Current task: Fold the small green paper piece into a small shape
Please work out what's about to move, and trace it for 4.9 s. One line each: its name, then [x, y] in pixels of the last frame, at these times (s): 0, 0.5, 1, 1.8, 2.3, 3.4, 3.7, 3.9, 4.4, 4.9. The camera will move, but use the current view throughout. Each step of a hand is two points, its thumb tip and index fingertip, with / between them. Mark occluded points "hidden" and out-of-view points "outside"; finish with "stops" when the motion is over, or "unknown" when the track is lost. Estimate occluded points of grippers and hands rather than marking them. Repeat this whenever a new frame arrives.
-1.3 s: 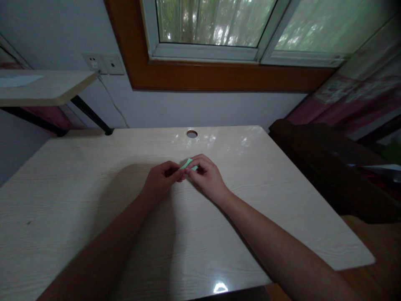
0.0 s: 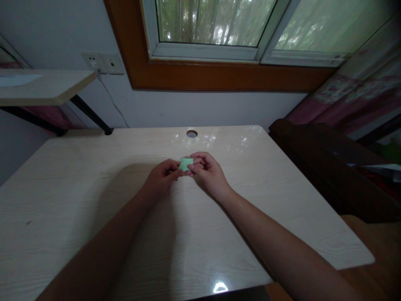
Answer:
left hand: [183, 172]/[180, 175] [185, 174]/[178, 174] [186, 171]/[181, 173] [186, 176]/[182, 176] [181, 168]/[181, 172] [181, 168]/[178, 165] [185, 174]/[179, 169] [183, 172]/[179, 171] [182, 172]/[178, 172] [182, 171]/[176, 166]
right hand: [190, 167]/[193, 158] [188, 168]/[192, 160] [187, 170]/[187, 168] [192, 163]/[193, 168] [185, 174]/[186, 164] [188, 169]/[189, 167] [189, 169]/[188, 167] [189, 169]/[187, 169] [190, 171]/[190, 171] [185, 172]/[187, 172]

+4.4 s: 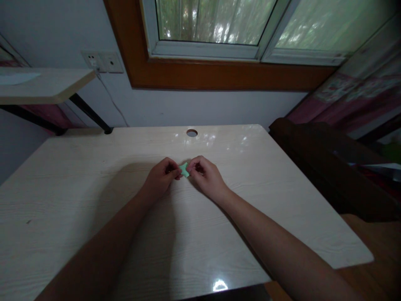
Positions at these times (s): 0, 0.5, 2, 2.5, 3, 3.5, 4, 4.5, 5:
right hand: [190, 170]/[190, 170] [185, 171]/[186, 171] [183, 171]/[182, 171] [182, 172]/[183, 173] [183, 172]/[183, 173] [184, 171]/[184, 172] [184, 171]/[185, 172] [184, 173]/[184, 173] [182, 174]/[183, 168]

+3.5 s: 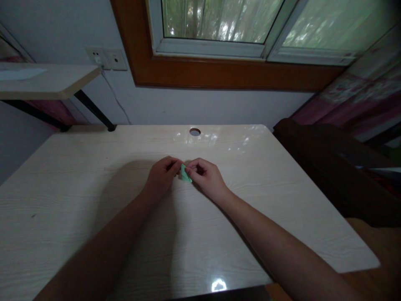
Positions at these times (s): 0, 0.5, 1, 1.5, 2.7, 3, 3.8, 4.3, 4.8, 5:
right hand: [187, 170]/[187, 171] [187, 169]/[188, 171] [187, 171]/[187, 172] [185, 172]/[186, 167] [185, 174]/[187, 165] [185, 175]/[186, 164] [186, 174]/[187, 163] [188, 170]/[190, 159] [186, 174]/[188, 163] [188, 173]/[188, 163]

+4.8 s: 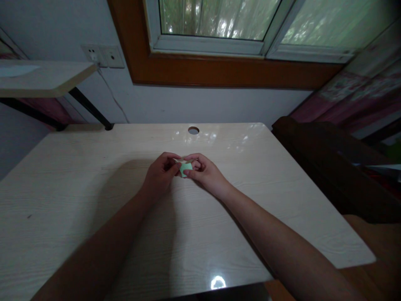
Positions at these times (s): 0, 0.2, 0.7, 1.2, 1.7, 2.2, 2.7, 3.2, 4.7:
left hand: [180, 166]/[180, 160] [179, 163]/[178, 159] [183, 170]/[186, 165] [184, 171]/[188, 167] [183, 170]/[183, 169] [181, 169]/[181, 167] [183, 166]/[183, 163] [183, 166]/[181, 166] [175, 161]/[179, 158]
right hand: [185, 173]/[186, 161] [186, 171]/[186, 162] [193, 165]/[192, 161] [192, 166]/[191, 165] [191, 166]/[190, 167] [184, 175]/[183, 169] [190, 169]/[184, 166] [189, 170]/[183, 167] [195, 169]/[185, 163]

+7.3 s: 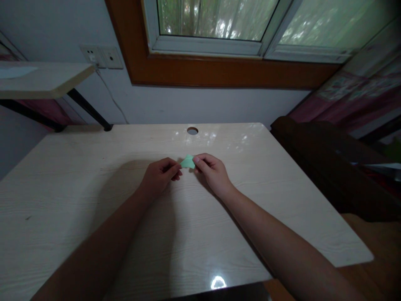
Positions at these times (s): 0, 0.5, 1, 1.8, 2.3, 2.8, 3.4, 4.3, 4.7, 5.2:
small green folded paper: [188, 162] [188, 163] [186, 168] [187, 165] [188, 162] [192, 158] [185, 161] [177, 169] [181, 168] [183, 164]
left hand: [182, 166]/[180, 171] [181, 166]/[180, 169] [185, 171]/[184, 174] [183, 164]/[182, 170] [180, 162]/[179, 168] [174, 157]/[174, 161] [179, 161]/[183, 171] [175, 169]/[171, 174] [180, 171]/[178, 174] [182, 173]/[180, 164]
right hand: [195, 159]/[193, 164] [194, 160]/[192, 164] [186, 168]/[185, 170] [192, 161]/[190, 167] [197, 157]/[194, 163] [201, 154]/[199, 161] [193, 166]/[190, 166] [190, 175]/[182, 170] [190, 178]/[182, 176] [189, 170]/[185, 170]

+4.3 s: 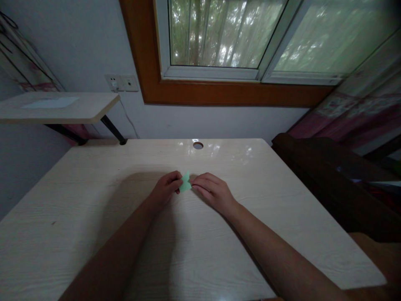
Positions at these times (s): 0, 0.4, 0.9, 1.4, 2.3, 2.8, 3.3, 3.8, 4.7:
small green folded paper: [185, 182] [189, 182] [190, 177] [194, 173] [193, 174] [195, 174] [194, 176] stops
left hand: [183, 182]/[180, 186] [188, 184]/[185, 187] [190, 186]/[188, 178] [189, 185]/[185, 178] [190, 185]/[188, 183] [189, 184]/[188, 183] [189, 184]/[186, 180] [190, 185]/[186, 179] [192, 185]/[188, 172]
right hand: [197, 188]/[190, 184] [197, 191]/[190, 189] [196, 184]/[192, 184] [197, 178]/[198, 178] [197, 177]/[197, 179] [197, 179]/[197, 180] [196, 180]/[197, 181] [197, 179]/[198, 181] [197, 178]/[198, 171]

